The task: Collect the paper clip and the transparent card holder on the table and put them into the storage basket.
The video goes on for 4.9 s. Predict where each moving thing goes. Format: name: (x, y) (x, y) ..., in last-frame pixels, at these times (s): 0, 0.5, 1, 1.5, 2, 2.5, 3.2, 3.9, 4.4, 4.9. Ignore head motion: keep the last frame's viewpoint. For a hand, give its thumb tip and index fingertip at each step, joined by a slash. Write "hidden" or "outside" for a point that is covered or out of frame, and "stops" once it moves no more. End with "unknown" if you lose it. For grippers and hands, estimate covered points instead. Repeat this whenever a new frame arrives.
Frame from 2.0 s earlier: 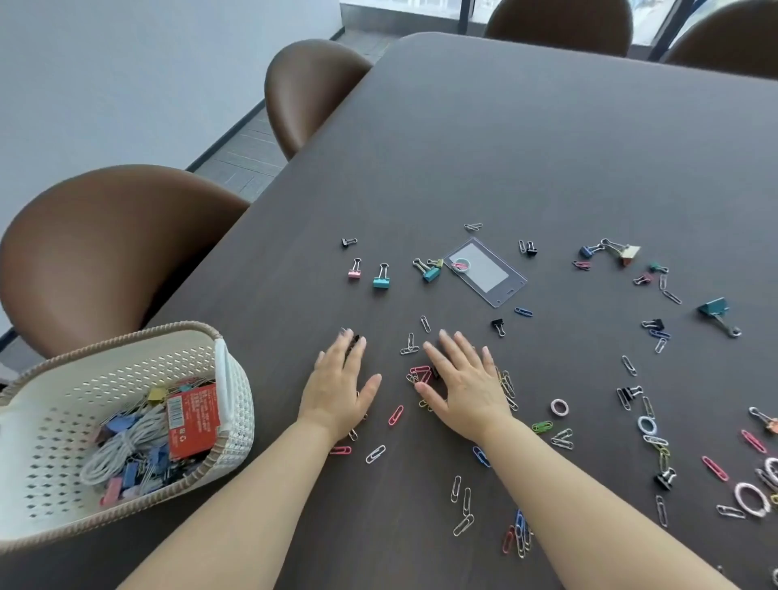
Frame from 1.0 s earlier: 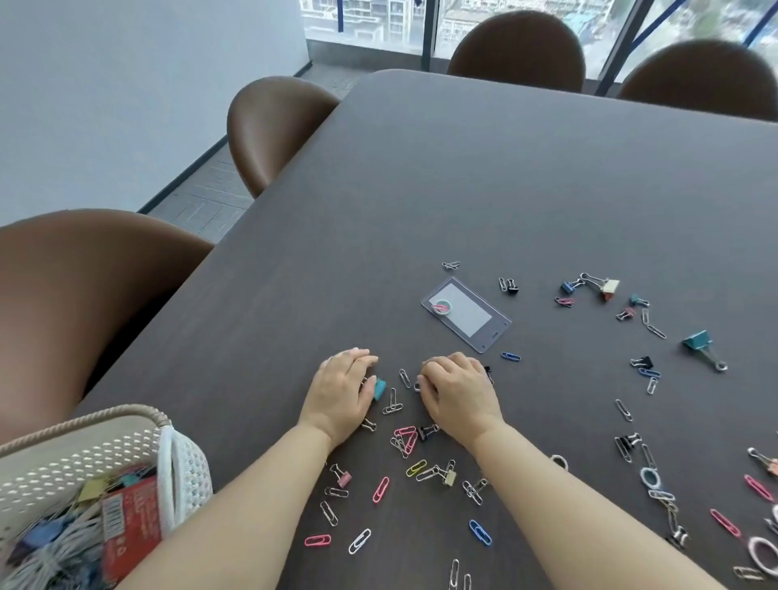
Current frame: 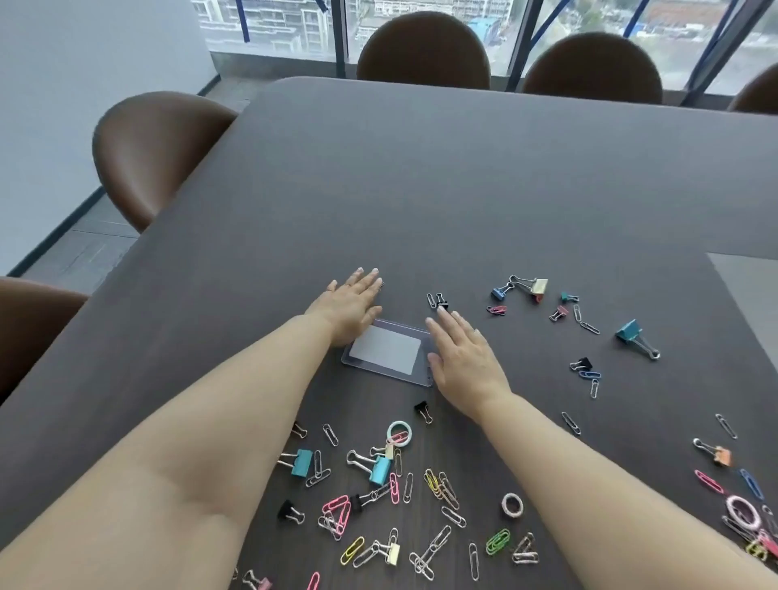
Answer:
transparent card holder: (389, 352) (389, 352) (389, 352) (383, 346) (389, 366) (398, 365) (363, 396) outside outside outside
large teal binder clip: (630, 332) (630, 332) (630, 332) (630, 332) (630, 332) (566, 341) (470, 353) hidden hidden hidden
pale yellow binder clip: (539, 287) (539, 287) (539, 287) (534, 289) (494, 384) (463, 457) stops
bunch of assorted colorful clips: (346, 509) (346, 509) (409, 483) (381, 487) (381, 487) (381, 487) (381, 487) (358, 493) (317, 506) (304, 552)
left hand: (375, 305)/(377, 277) (331, 356)/(322, 328) (388, 482)/(394, 448) (431, 343)/(424, 307) (439, 354)/(407, 330) (445, 342)/(406, 326) (401, 342)/(386, 351) (244, 568)/(236, 574) outside outside
right hand: (430, 348)/(428, 312) (457, 362)/(464, 333) (462, 458)/(444, 423) (486, 304)/(507, 268) (484, 423)/(477, 402) (548, 333)/(567, 311) (451, 402)/(444, 350) outside/(369, 483) (323, 558)/(341, 512) (333, 563)/(349, 508)

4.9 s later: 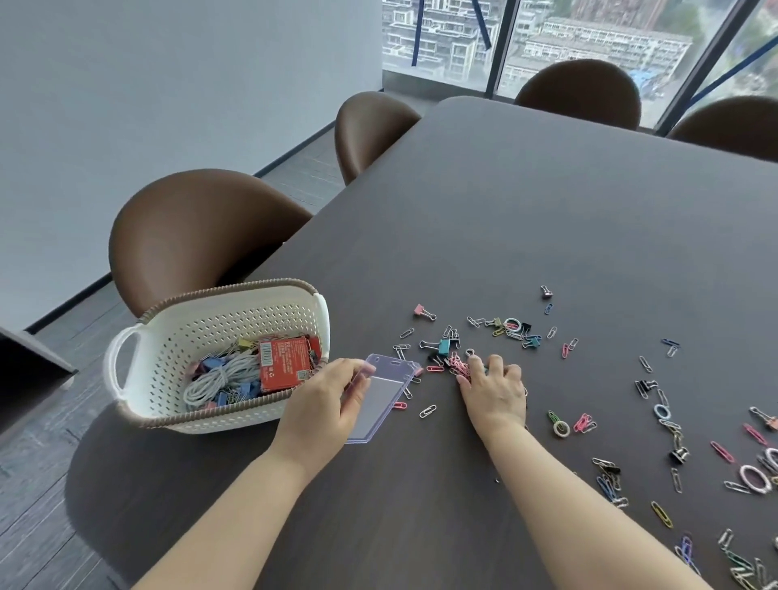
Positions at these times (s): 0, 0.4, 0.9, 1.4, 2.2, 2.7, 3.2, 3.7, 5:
transparent card holder: (373, 398) (378, 398) (375, 405) (370, 411) (224, 368) (220, 381) stops
large teal binder clip: hidden (464, 380) (460, 386) (459, 387) (296, 368) (309, 361) stops
pale yellow binder clip: (526, 426) (526, 426) (526, 426) (526, 426) (526, 426) (526, 426) (526, 426) (526, 426) (497, 421)
bunch of assorted colorful clips: (449, 355) (449, 355) (449, 355) (449, 355) (449, 355) (449, 355) (449, 355) (449, 355) (483, 377)
bunch of colored paper clips: hidden hidden hidden hidden hidden hidden (558, 485) (558, 485) (550, 413)
left hand: (368, 376)/(373, 370) (368, 377)/(373, 370) (364, 388)/(371, 380) (357, 393)/(363, 387) (197, 316)/(197, 290) (384, 389)/(390, 356) (418, 429)/(399, 377) (462, 456)/(446, 384) (504, 381)/(496, 362)
right hand: (461, 374)/(474, 354) (458, 379)/(469, 366) (456, 405)/(474, 403) (460, 372)/(477, 378) (256, 323)/(255, 313) (457, 386)/(474, 350) (530, 493)/(565, 461) (538, 490)/(589, 465) (535, 401)/(545, 387)

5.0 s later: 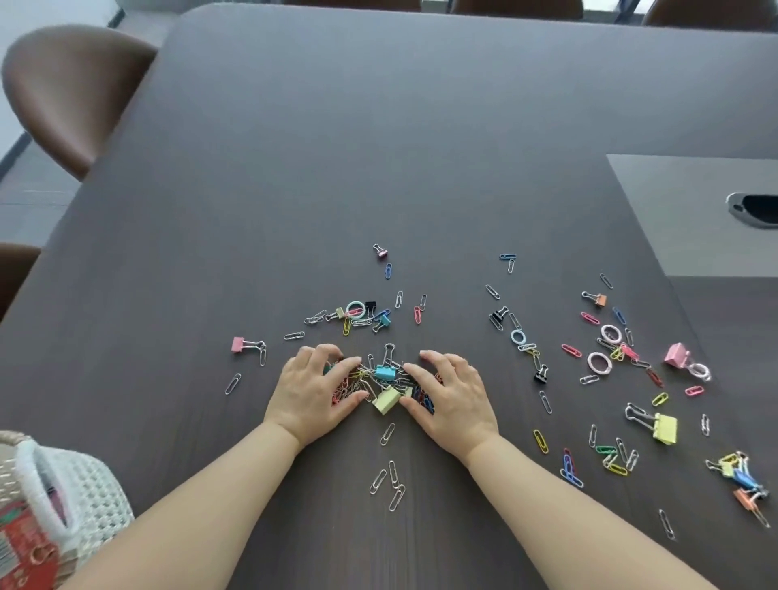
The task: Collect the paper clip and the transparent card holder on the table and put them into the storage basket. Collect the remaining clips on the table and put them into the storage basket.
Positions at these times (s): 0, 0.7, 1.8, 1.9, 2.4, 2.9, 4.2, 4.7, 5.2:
pale yellow binder clip: (387, 400) (387, 397) (387, 397) (387, 397) (387, 397) (387, 397) (387, 397) (387, 397) (507, 379)
bunch of assorted colorful clips: (346, 383) (342, 373) outside outside hidden hidden hidden hidden hidden
bunch of colored paper clips: (423, 393) (422, 384) outside outside outside outside hidden hidden hidden
left hand: (363, 388)/(353, 361) (357, 376)/(338, 379) outside outside outside outside (365, 550)/(339, 470) (411, 479)/(383, 398) (535, 449)/(507, 377)
right hand: (403, 394)/(410, 366) (416, 383)/(429, 396) outside outside outside outside (432, 537)/(483, 472) (455, 467)/(506, 406) (617, 451)/(657, 412)

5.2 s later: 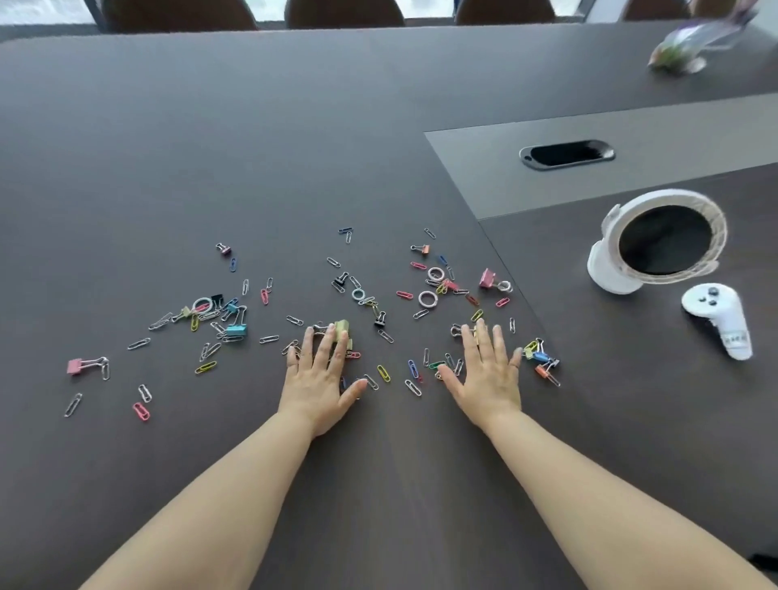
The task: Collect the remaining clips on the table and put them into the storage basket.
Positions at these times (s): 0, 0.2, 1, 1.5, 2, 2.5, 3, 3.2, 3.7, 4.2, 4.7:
large pink binder clip: (487, 280) (487, 280) (479, 279) (425, 341) stops
large yellow binder clip: (479, 336) (479, 336) (479, 336) (479, 336) (479, 336) (428, 341) (431, 362) stops
pale yellow binder clip: (342, 328) (377, 320) hidden hidden (362, 359) stops
left hand: (365, 377)/(340, 326) (401, 366)/(379, 319) (379, 329)/(352, 294) (367, 296)/(342, 281) (361, 246)/(350, 216) (376, 322)/(367, 294) (305, 306)/(292, 282) (245, 284)/(224, 262) (180, 314)/(145, 295) (154, 352)/(123, 339) (152, 371)/(146, 344)
right hand: (442, 363)/(468, 324) (490, 351)/(527, 323) (462, 288)/(483, 259) (416, 248)/(431, 224) (402, 245)/(395, 229) (401, 309)/(380, 297) (366, 306)/(364, 284) (327, 267)/(324, 266) (209, 287)/(206, 260) (210, 310)/(195, 297) (208, 350)/(195, 316)

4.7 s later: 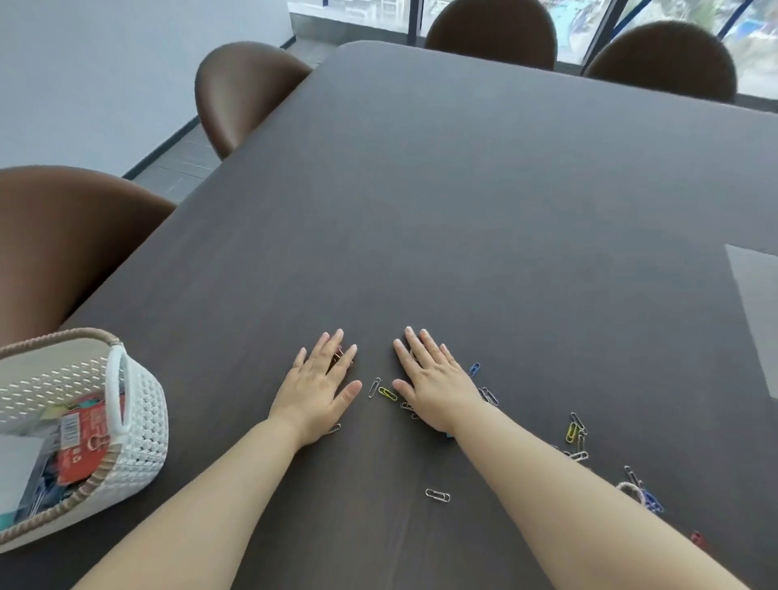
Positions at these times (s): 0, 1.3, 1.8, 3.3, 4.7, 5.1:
large pink binder clip: (641, 531) (641, 531) (641, 531) (627, 528) (78, 417) (50, 412)
large yellow binder clip: (637, 564) (637, 564) (637, 564) (625, 558) (581, 565) (581, 565)
left hand: (356, 383)/(351, 338) (478, 529)/(447, 440) outside/(506, 503) (555, 521)/(531, 505) (30, 437)/(41, 387) outside
right hand: (395, 375)/(398, 335) (499, 482)/(486, 435) outside/(663, 543) (586, 536)/(626, 499) (56, 425)/(87, 391) (27, 424)/(64, 387)

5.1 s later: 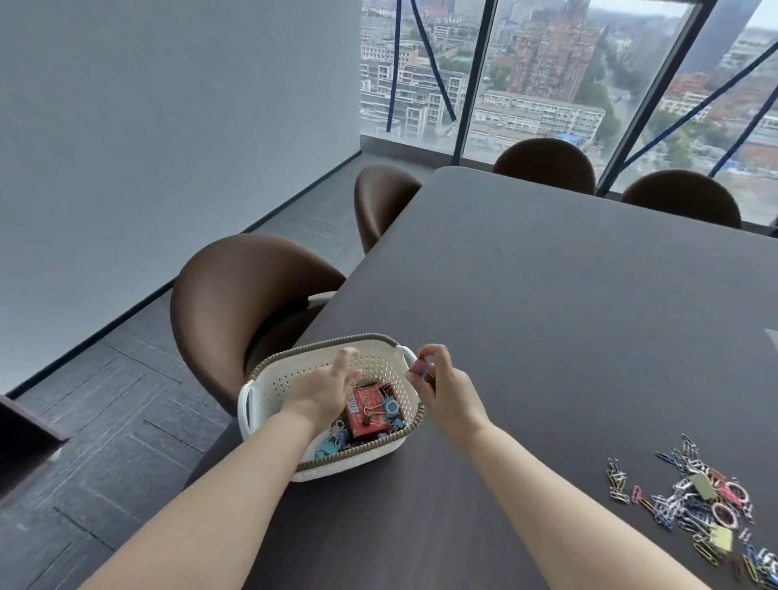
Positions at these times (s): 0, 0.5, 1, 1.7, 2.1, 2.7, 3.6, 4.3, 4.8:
white storage basket: (331, 408) (331, 408) (338, 406) (414, 398) (519, 395) stops
large pink binder clip: (419, 367) (410, 369) (352, 379) hidden hidden hidden hidden hidden hidden
large yellow binder clip: (721, 538) (721, 538) (721, 538) (721, 538) (721, 538) (721, 538) (728, 502) (751, 516) (766, 456)
pale yellow binder clip: (704, 487) (704, 487) (704, 487) (704, 487) (704, 487) (704, 487) (680, 471) (694, 472) (648, 396)
left hand: (358, 365)/(355, 353) (358, 363)/(342, 391) (323, 377)/(314, 386) (403, 422)/(378, 441) (524, 413)/(505, 422) (675, 552)/(658, 483) (695, 479)/(667, 460) (711, 473)/(674, 453) (665, 394)/(631, 381)
right hand: (410, 372)/(421, 355) (400, 374)/(409, 356) (359, 375)/(353, 372) (462, 420)/(477, 441) (613, 463)/(593, 446) outside (717, 504)/(713, 453) (736, 505)/(739, 492) (738, 446)/(750, 437)

